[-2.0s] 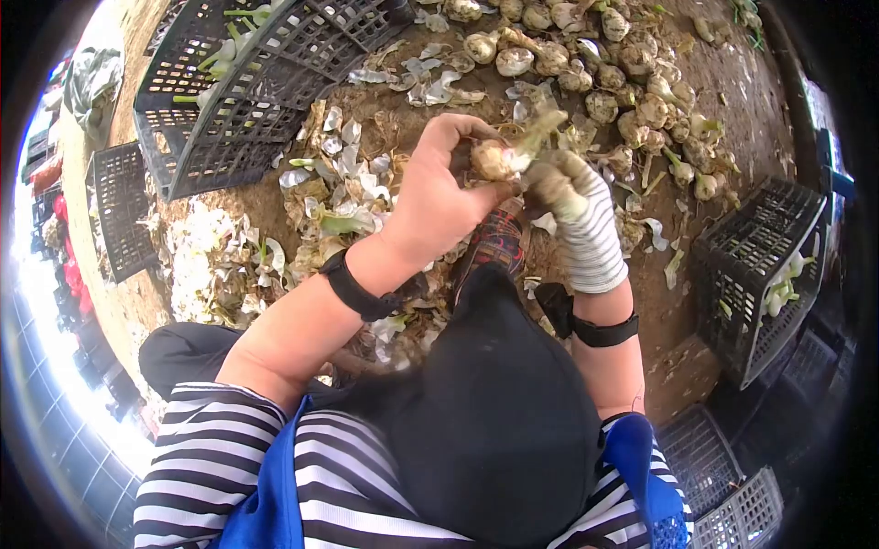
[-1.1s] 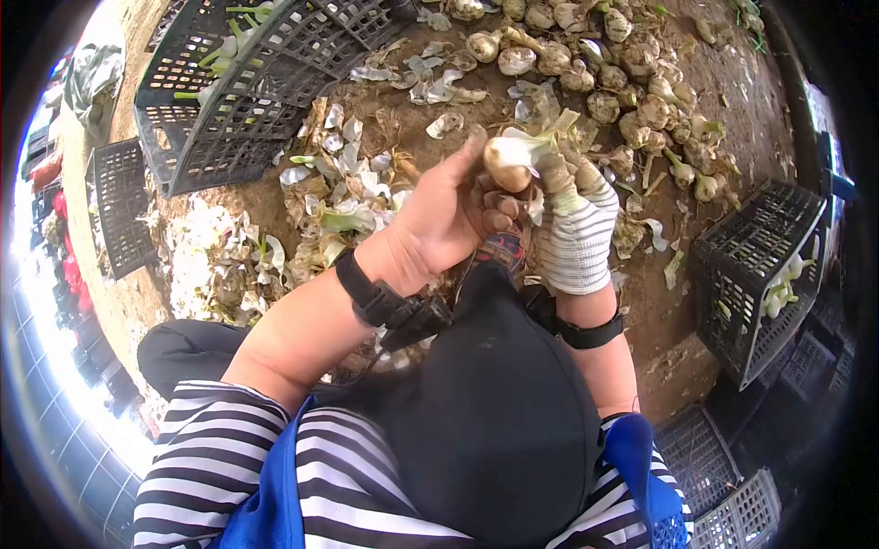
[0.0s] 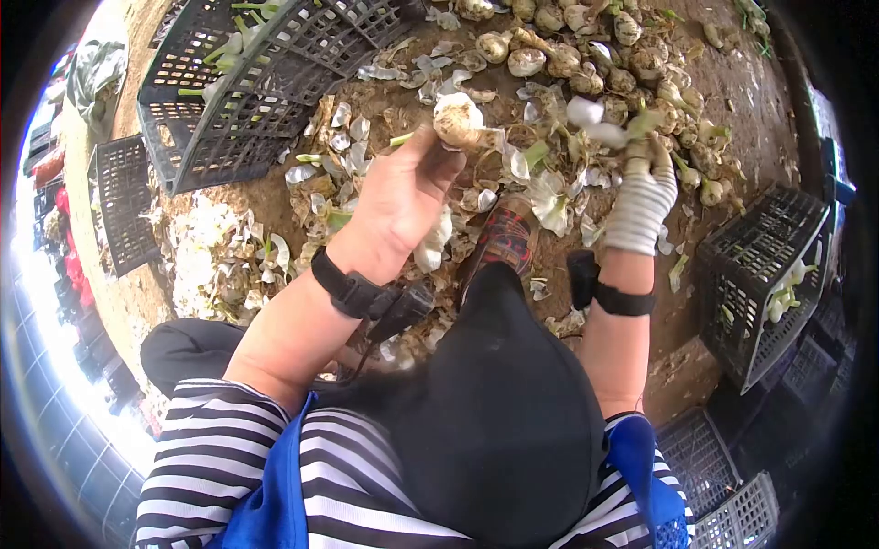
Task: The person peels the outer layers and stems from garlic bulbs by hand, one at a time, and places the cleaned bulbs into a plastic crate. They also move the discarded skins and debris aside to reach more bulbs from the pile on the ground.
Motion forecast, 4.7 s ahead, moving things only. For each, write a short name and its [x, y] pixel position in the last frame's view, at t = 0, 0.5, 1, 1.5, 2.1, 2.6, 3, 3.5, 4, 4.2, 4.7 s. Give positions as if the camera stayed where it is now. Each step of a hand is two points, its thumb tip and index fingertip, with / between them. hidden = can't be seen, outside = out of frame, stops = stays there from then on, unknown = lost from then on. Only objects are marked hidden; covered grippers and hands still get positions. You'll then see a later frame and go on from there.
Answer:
garlic bulb: [457, 119] [488, 139] [490, 142] [490, 153] [494, 150] [505, 159] outside hidden hidden hidden hidden
garlic bulb: hidden hidden hidden hidden hidden hidden hidden [482, 164] [491, 173] [492, 180] [504, 160]
left hand: [424, 122]/[444, 121] [456, 143]/[477, 151] [456, 145]/[475, 153] [462, 152]/[474, 160] [459, 155]/[467, 152] [470, 156]/[479, 148] [317, 56]/[384, 46] [501, 192]/[496, 144] [502, 207]/[499, 148] [506, 207]/[500, 149] [519, 183]/[490, 143]
right hand: [640, 130]/[638, 126] [587, 135]/[583, 117] [595, 147]/[584, 124] [589, 132]/[580, 126] [596, 132]/[581, 132] [556, 137]/[537, 136] [618, 170]/[620, 153] [580, 137]/[592, 111] [526, 183]/[535, 113] [514, 197]/[498, 135] [558, 151]/[560, 108]

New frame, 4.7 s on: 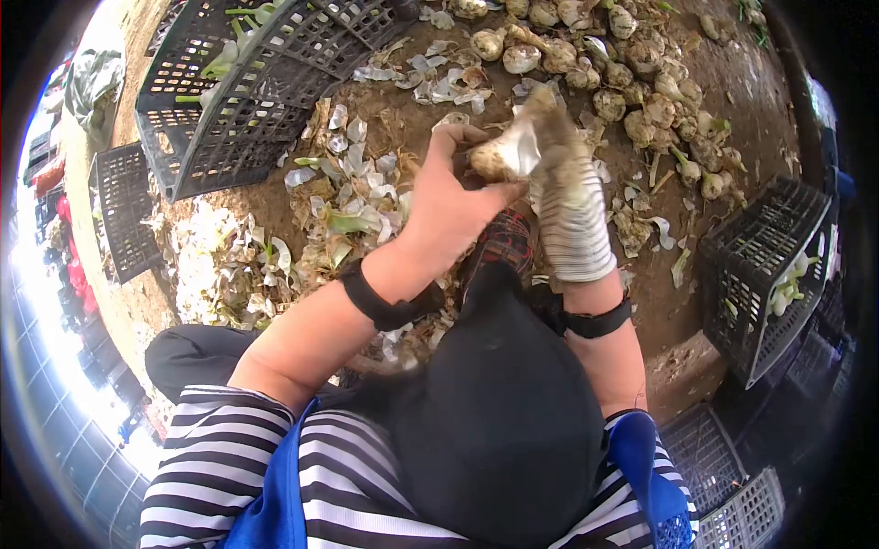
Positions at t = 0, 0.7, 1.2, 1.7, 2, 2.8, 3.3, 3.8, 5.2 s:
garlic bulb: [500, 158] [497, 165] [477, 135] [503, 145] [505, 151] [519, 146] [493, 149] [197, 4] hidden
garlic bulb: hidden hidden [640, 126] [640, 126] [640, 126] [640, 126] [640, 126] [648, 125] [486, 171]
left hand: [515, 181]/[485, 141] [482, 166]/[488, 128] [431, 123]/[448, 106] [484, 156]/[487, 123] [489, 165]/[491, 131] [483, 156]/[493, 125] [462, 153]/[481, 121] [252, 68]/[337, 24] [509, 206]/[497, 144]
right hand: [553, 147]/[555, 104] [560, 155]/[544, 152] [584, 136]/[596, 116] [523, 170]/[534, 135] [532, 158]/[535, 144] [567, 142]/[553, 128] [596, 125]/[585, 108] [640, 131]/[647, 115] [522, 175]/[514, 118]

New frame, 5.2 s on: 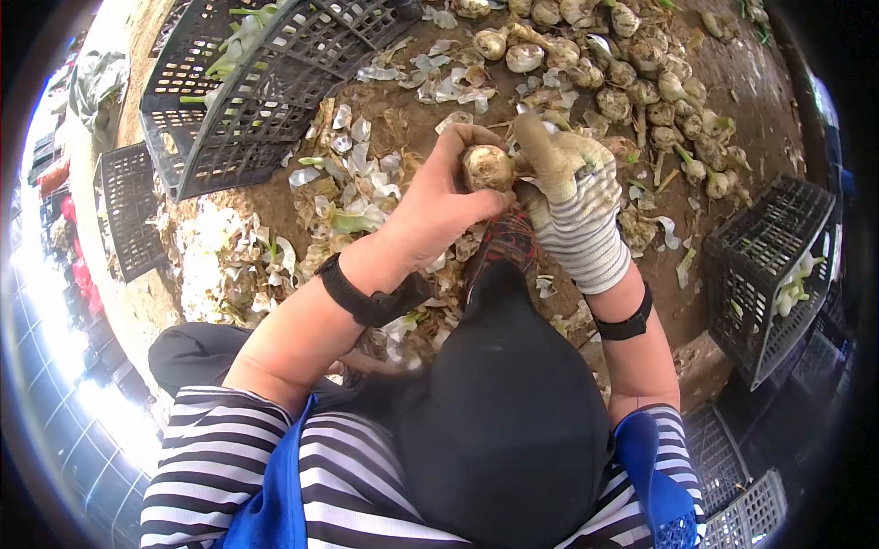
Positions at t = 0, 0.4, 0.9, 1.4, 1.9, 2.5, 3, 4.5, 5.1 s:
garlic bulb: [488, 169] [498, 185] [491, 156] [506, 173] [510, 151] [507, 174] [490, 135] hidden hidden
garlic bulb: [619, 148] [619, 148] [619, 148] [619, 148] [619, 148] [619, 148] [619, 148] [493, 165] [494, 177]
left hand: [511, 205]/[499, 142] [504, 210]/[497, 147] [513, 189]/[488, 130] [490, 156]/[514, 151] [505, 152]/[496, 145] [492, 170]/[494, 148] [446, 127]/[470, 124] [520, 209]/[508, 138] [495, 195]/[492, 150]
right hand: [524, 174]/[515, 115] [513, 190]/[500, 126] [553, 157]/[550, 139] [567, 171]/[541, 145] [544, 158]/[544, 147] [550, 153]/[553, 143] [538, 147]/[519, 156] [527, 153]/[540, 91] [520, 184]/[499, 136]

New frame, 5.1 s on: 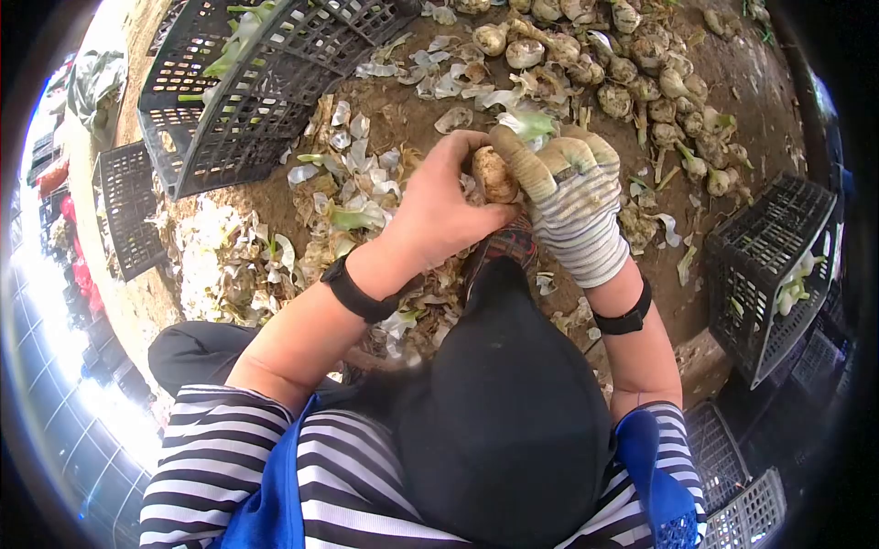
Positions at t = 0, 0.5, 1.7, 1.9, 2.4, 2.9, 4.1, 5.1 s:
garlic bulb: [494, 173] [508, 159] [499, 140] [498, 135] [454, 107] [487, 125] hidden hidden
garlic bulb: [614, 100] [614, 100] [614, 100] [614, 100] [614, 100] [614, 100] [477, 156] [494, 170]
left hand: [495, 191]/[492, 147] [535, 187]/[495, 136] [467, 157]/[477, 129] [476, 164]/[494, 142] [420, 124]/[439, 113] [448, 137]/[464, 128] [502, 195]/[490, 121] [490, 145]/[504, 156]
right hand: [520, 180]/[499, 132] [553, 134]/[539, 115] [572, 134]/[585, 111] [521, 164]/[530, 142] [621, 126]/[617, 120] [551, 121]/[543, 102] [588, 129]/[595, 84] [531, 161]/[524, 104]

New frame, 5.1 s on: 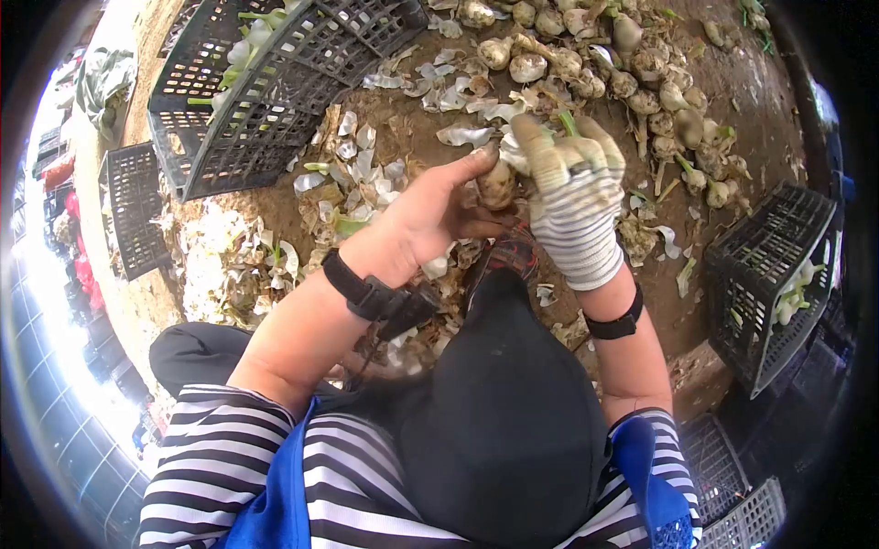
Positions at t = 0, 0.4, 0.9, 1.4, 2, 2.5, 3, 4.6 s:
garlic bulb: [496, 183] [511, 161] [510, 163] [497, 145] [462, 121] [453, 120] hidden hidden
bunch of loose garlic skins: [543, 163] [543, 163] [543, 163] [543, 163] [543, 163] [543, 163] [462, 109] hidden
left hand: [492, 158]/[505, 169] [504, 156]/[497, 137] [493, 181]/[493, 134] [472, 169]/[484, 142] [421, 130]/[437, 118] [396, 112]/[419, 97] [507, 254]/[517, 220] [221, 282]/[236, 259]
right hand: [532, 174]/[525, 119] [549, 146]/[528, 134] [549, 164]/[535, 151] [524, 173]/[534, 151] [633, 126]/[629, 121] [500, 172]/[492, 153] [471, 147]/[476, 125] [561, 74]/[562, 64]

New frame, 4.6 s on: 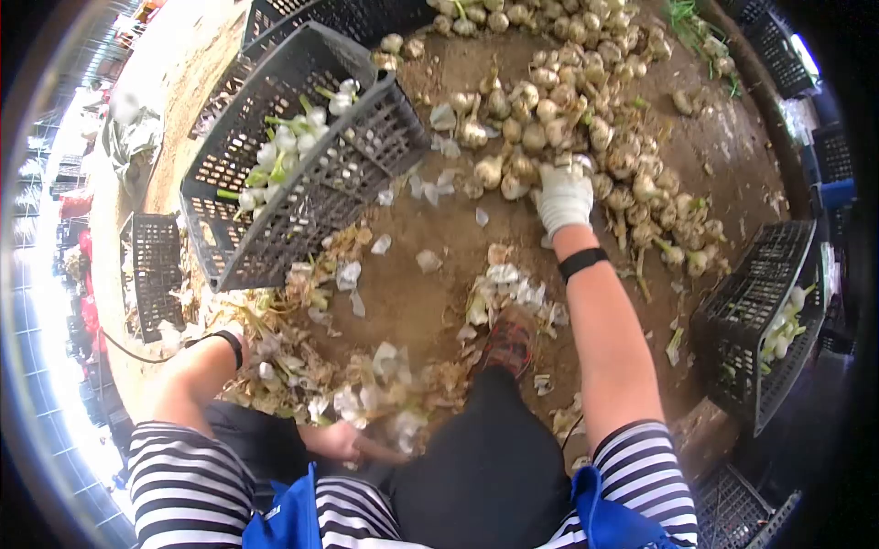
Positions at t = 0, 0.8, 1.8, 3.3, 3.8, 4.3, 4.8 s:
garlic bulb: [566, 165] [422, 548] hidden [623, 203] [605, 151] [561, 174] [550, 133]
left hand: [240, 364]/[255, 346] [465, 533]/[518, 504] unknown

